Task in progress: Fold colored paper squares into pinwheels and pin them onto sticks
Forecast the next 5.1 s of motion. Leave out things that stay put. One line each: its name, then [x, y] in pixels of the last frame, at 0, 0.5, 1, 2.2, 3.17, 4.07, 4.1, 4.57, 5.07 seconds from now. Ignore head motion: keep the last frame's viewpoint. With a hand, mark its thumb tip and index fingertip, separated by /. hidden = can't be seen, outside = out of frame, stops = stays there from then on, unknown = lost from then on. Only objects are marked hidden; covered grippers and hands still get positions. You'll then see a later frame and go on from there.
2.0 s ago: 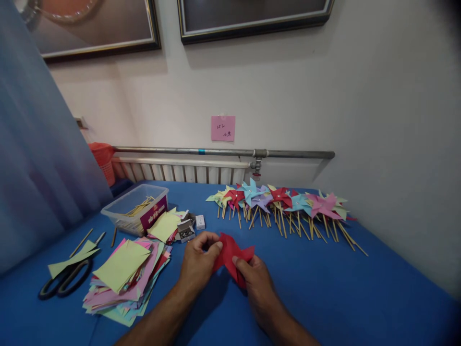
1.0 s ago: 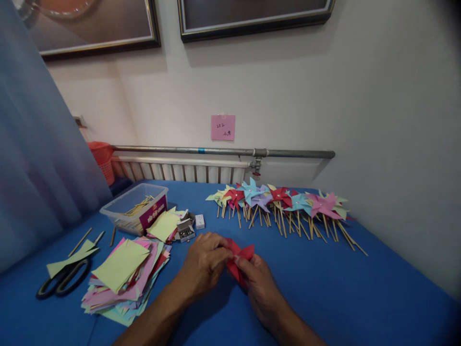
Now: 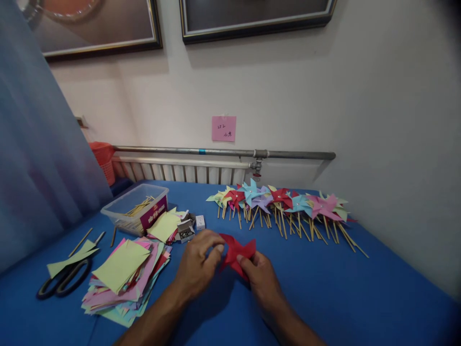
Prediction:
left hand: [221, 246]/[227, 251] [236, 262]/[230, 253] [234, 264]/[229, 254] [233, 263]/[227, 253] [231, 261]/[228, 254] [214, 240]/[211, 237] [208, 234]/[205, 233] [185, 240]/[188, 244] [186, 243]/[188, 244]

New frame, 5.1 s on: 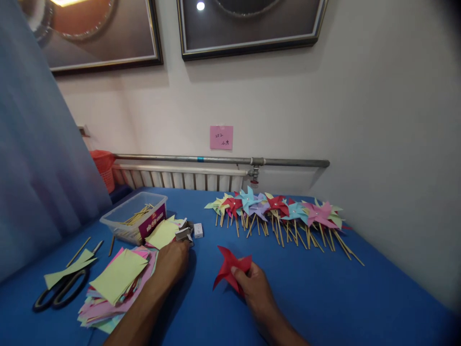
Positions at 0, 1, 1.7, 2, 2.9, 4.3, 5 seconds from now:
left hand: [184, 252]/[186, 253] [184, 250]/[185, 253] [181, 245]/[182, 250] [181, 251]/[182, 253] [187, 250]/[188, 255] [193, 253]/[195, 257] [192, 253]/[194, 258]

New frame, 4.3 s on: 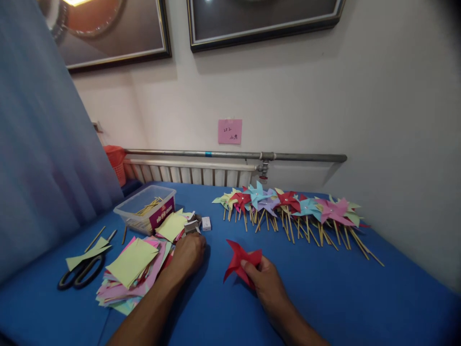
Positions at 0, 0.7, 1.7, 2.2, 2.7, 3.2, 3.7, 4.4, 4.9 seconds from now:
left hand: [201, 246]/[204, 250] [201, 245]/[203, 250] [203, 245]/[204, 250] [204, 247]/[205, 253] [204, 246]/[207, 252] [225, 254]/[228, 260] [233, 256]/[238, 263] [233, 261]/[241, 264] [236, 260]/[238, 265]

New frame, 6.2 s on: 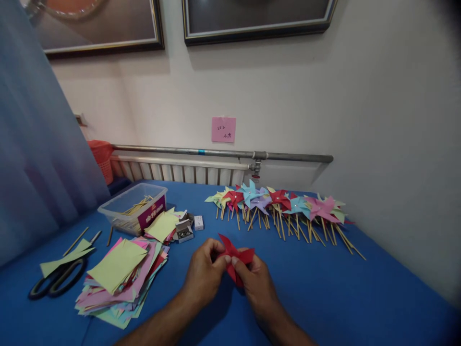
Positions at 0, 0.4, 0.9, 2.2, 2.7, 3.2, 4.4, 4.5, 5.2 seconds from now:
left hand: [228, 256]/[225, 255] [235, 257]/[229, 260] [234, 259]/[224, 265] [232, 257]/[225, 264] [233, 258]/[225, 260] [230, 258]/[226, 254] [231, 262]/[226, 256] [232, 261]/[225, 255] [232, 260]/[226, 251]

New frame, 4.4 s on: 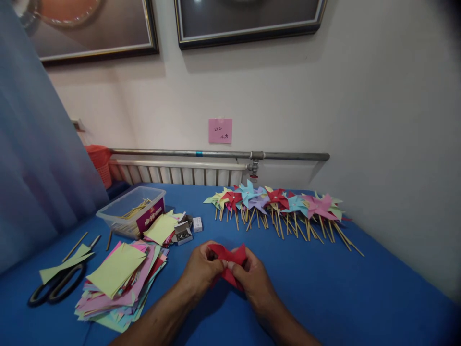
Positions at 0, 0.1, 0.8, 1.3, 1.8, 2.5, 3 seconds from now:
left hand: [229, 263]/[224, 257] [230, 262]/[224, 256] [230, 260]/[224, 252] [229, 262]/[225, 253] [228, 263]/[225, 253] [229, 262]/[225, 252] [208, 230]/[206, 236]
right hand: [226, 260]/[230, 255] [228, 256]/[228, 253] [224, 258]/[221, 260] [224, 260]/[222, 258] [223, 261]/[221, 260] [223, 261]/[223, 258] [226, 258]/[225, 256]

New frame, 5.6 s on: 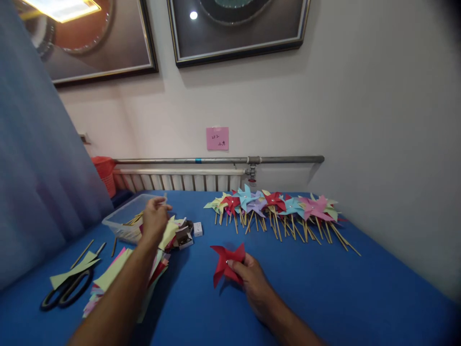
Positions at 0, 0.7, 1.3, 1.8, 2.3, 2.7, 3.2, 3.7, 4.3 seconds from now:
thin wooden stick: hidden [212, 236] [221, 260] hidden hidden hidden hidden hidden hidden

